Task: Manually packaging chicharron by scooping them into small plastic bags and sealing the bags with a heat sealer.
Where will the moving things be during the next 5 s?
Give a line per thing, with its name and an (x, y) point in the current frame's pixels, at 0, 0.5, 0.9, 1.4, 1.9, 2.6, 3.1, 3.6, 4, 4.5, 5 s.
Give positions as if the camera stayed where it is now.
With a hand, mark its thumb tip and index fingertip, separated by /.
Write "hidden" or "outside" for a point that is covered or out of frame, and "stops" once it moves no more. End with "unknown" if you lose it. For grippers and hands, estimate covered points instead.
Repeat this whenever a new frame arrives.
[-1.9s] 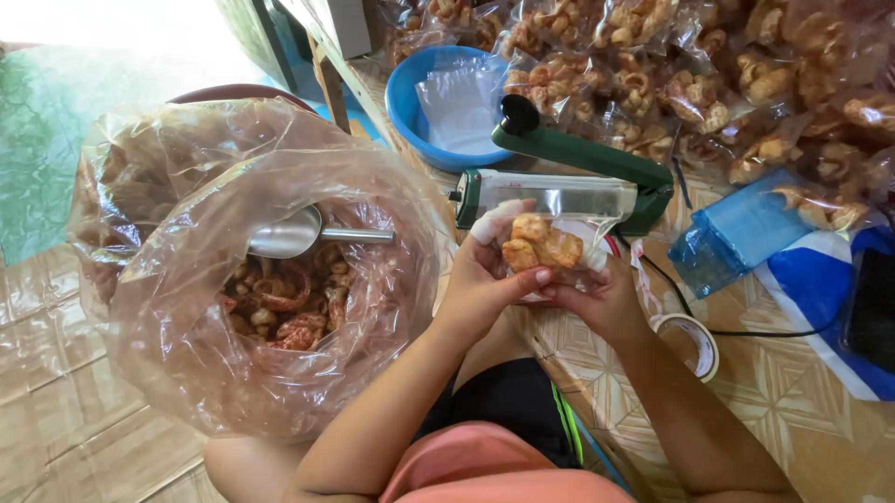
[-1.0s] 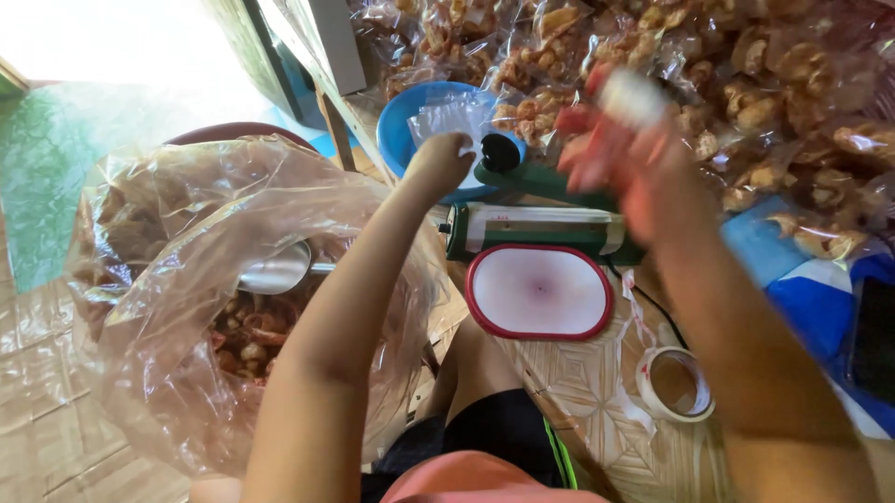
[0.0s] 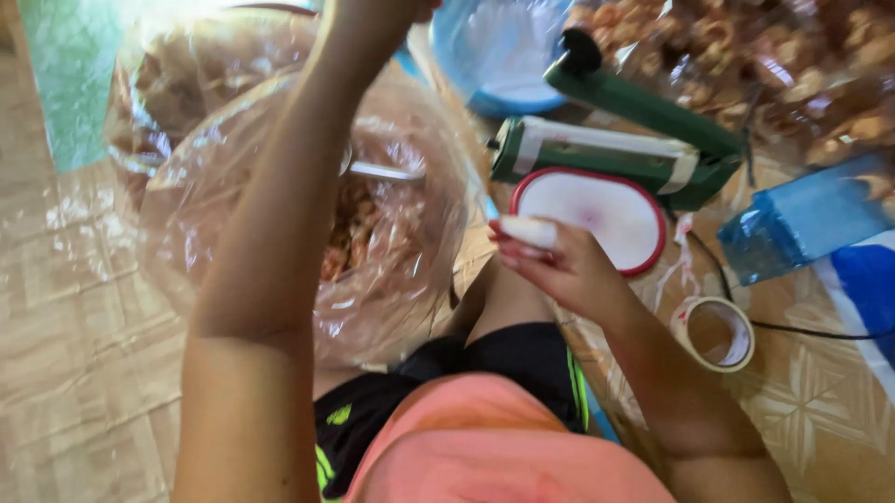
small clear plastic bag: (421, 79) (227, 135) (120, 172) (181, 193) (210, 174) (153, 194) (267, 222) (325, 210) (336, 198) (329, 203) (249, 219)
metal scoop: (350, 163) (288, 149) (308, 178) (301, 197) (302, 212) (269, 228) (361, 162) (359, 172) (343, 172) (344, 162) (316, 154)
left hand: (429, 26)/(438, 12) (163, 85)/(143, 85) (94, 166)/(66, 162) (103, 200)/(130, 166) (180, 192)/(182, 153) (119, 220)/(97, 136) (254, 225)/(252, 169) (328, 223)/(323, 163) (340, 212)/(324, 190) (309, 227)/(311, 209) (232, 235)/(215, 194)
right hand: (500, 266)/(500, 225) (361, 158)/(367, 150) (379, 142)/(379, 142) (354, 168)/(355, 170) (347, 180)/(347, 181) (339, 227)/(310, 211) (443, 180)/(451, 163) (450, 139)/(441, 131) (409, 126)/(409, 137) (409, 108)/(395, 113) (388, 177)/(395, 170)

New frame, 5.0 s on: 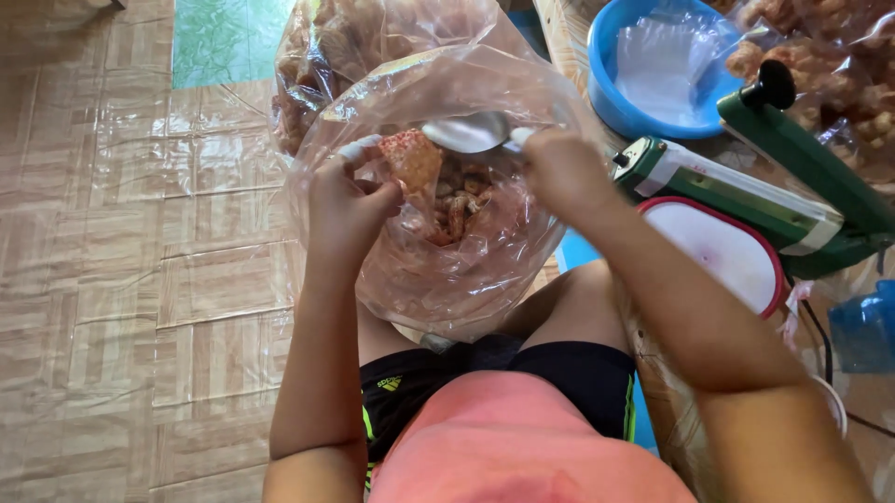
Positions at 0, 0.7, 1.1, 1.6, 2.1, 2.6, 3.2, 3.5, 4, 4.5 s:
small clear plastic bag: (410, 175) (458, 209) (478, 210) (439, 192) (283, 204) (288, 217) (329, 225) (394, 223) (404, 225) (406, 247)
metal scoop: (471, 133) (439, 145) stops
small round chicharron piece: hidden hidden hidden hidden hidden hidden hidden (504, 180) (463, 205) (453, 242)
left hand: (393, 185)/(388, 143) (505, 246)/(505, 186) (540, 284)/(561, 239) (412, 209)/(406, 135) (264, 229)/(228, 186) (280, 246)/(228, 198) (325, 248)/(277, 189) (385, 249)/(335, 177) (374, 247)/(352, 187) (376, 270)/(352, 193)
right hand: (528, 173)/(536, 169) (501, 224)/(513, 182) (544, 204)/(527, 168) (491, 211)/(512, 97) (429, 227)/(432, 220) (412, 191)/(409, 189) (419, 210)/(432, 189) (514, 184)/(535, 112) (508, 181)/(533, 102) (464, 213)/(454, 121)

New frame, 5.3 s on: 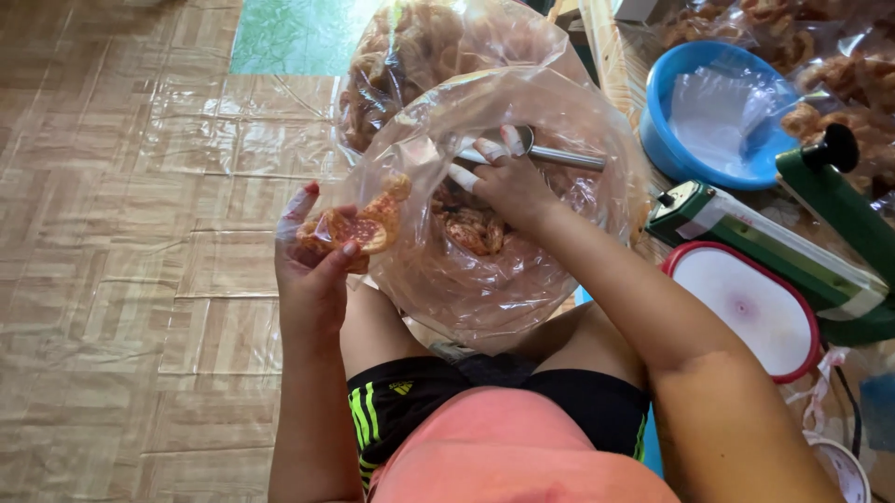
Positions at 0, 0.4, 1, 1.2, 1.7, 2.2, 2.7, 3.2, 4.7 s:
small clear plastic bag: (364, 221) (403, 217) (521, 236) (531, 246) (558, 257) (554, 244) (515, 232) (438, 197) (356, 215)
small round chicharron piece: (396, 186) (427, 192) hidden hidden hidden hidden hidden hidden hidden
chunky chicharron piece: hidden (525, 167) (589, 197) (604, 223) (623, 240) (591, 236) (532, 224) hidden hidden
left hand: (355, 250)/(307, 193) (395, 252)/(344, 181) (510, 267)/(486, 182) (508, 267)/(496, 181) (509, 233)/(526, 216) (542, 271)/(520, 166) (495, 265)/(468, 168) (412, 240)/(377, 162) (347, 250)/(302, 198)
right hand: (471, 175)/(454, 175) (545, 185)/(575, 107) (611, 222)/(634, 146) (630, 241)/(642, 164) (642, 261)/(654, 218) (619, 252)/(625, 191) (575, 212)/(601, 128) (522, 158)/(561, 54) (456, 203)/(461, 192)

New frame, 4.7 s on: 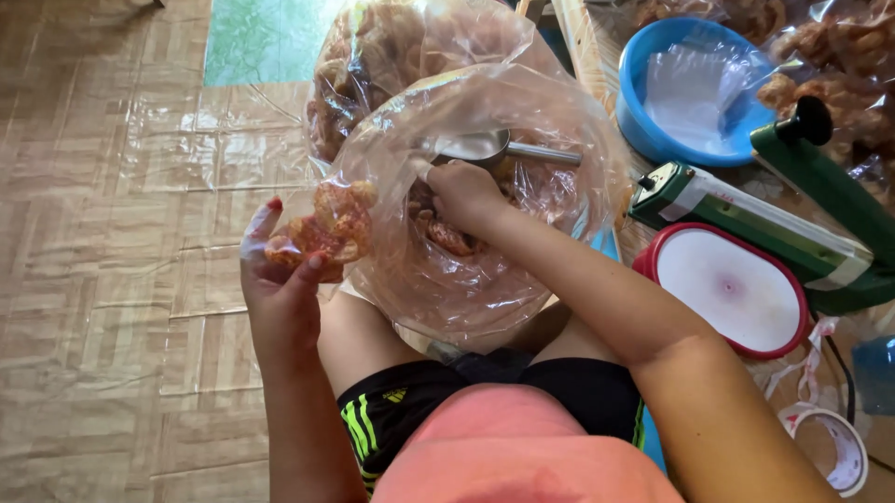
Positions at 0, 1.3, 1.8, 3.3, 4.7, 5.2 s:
small clear plastic bag: (329, 226) (539, 231) (651, 278) (839, 288) (833, 270) (794, 278)
thin orange chicharron piece: hidden (642, 205) (713, 288) hidden hidden hidden
left hand: (322, 263)/(272, 214) (520, 265)/(494, 182) (622, 296)/(629, 239) (842, 289)/(874, 240) (820, 329)/(858, 230) (833, 267)/(856, 224)
right hand: (434, 204)/(438, 193) (646, 220)/(673, 186) (790, 351)/(817, 248) (860, 311)/outside outside (852, 281)/outside

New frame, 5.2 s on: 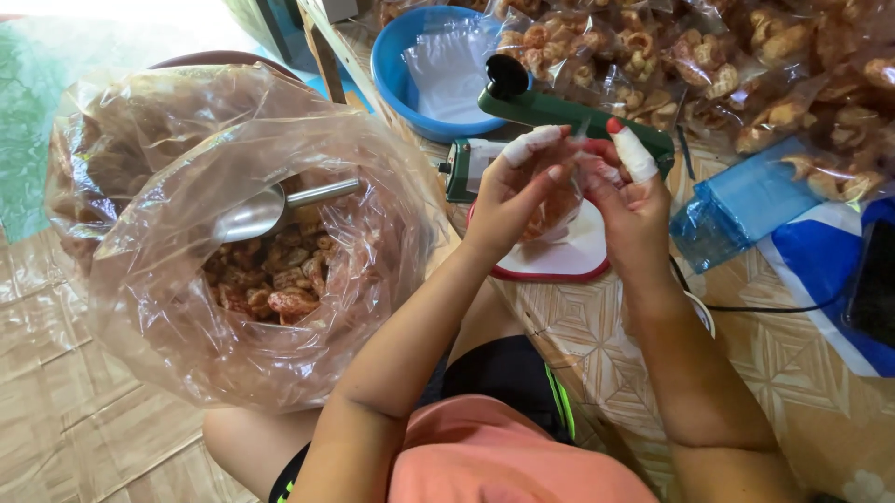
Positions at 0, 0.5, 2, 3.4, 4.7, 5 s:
small clear plastic bag: (547, 193) (563, 211) (551, 193) (551, 193) (549, 193) (530, 188)
left hand: (564, 172)/(562, 130) (571, 171)/(569, 134) (491, 141)/(494, 87) (553, 33)/(533, 52) (552, 203)/(520, 182) (552, 197)/(506, 156)
right hand: (585, 176)/(616, 124) (602, 175)/(639, 117) (562, 106)/(556, 98) (549, 96)/(554, 92) (589, 165)/(609, 164) (534, 214)/(558, 174)

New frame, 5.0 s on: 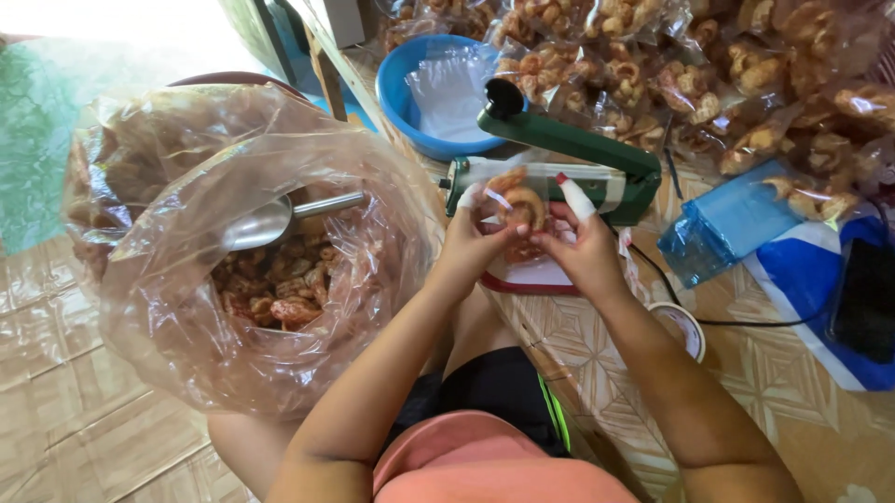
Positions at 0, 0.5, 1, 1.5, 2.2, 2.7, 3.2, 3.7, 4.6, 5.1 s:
small clear plastic bag: (515, 212) (449, 249) hidden hidden hidden hidden hidden hidden hidden hidden
small clear plastic bag: hidden hidden hidden hidden (315, 50) (116, 217) (21, 264) outside hidden hidden
metal scoop: (260, 224) (260, 224) (260, 224) (260, 224) (260, 224) (254, 209) (282, 233) (295, 230) (262, 226) (266, 258)
left hand: (533, 223)/(490, 181) (453, 290)/(432, 226) (368, 165)/(353, 125) (472, 160)/(474, 152) (402, 100)/(406, 73) (87, 208)/(18, 191) (50, 301)/outside outside (148, 338)/(149, 339) (139, 351)/(147, 345)
right hand: (517, 239)/(541, 199) (457, 304)/(449, 260) outside (528, 92)/(545, 58) (499, 139)/(493, 100) (314, 208)/(314, 204) (300, 202)/(307, 204) (316, 197)/(315, 196) (282, 207)/(283, 213) (298, 238)/(307, 245)

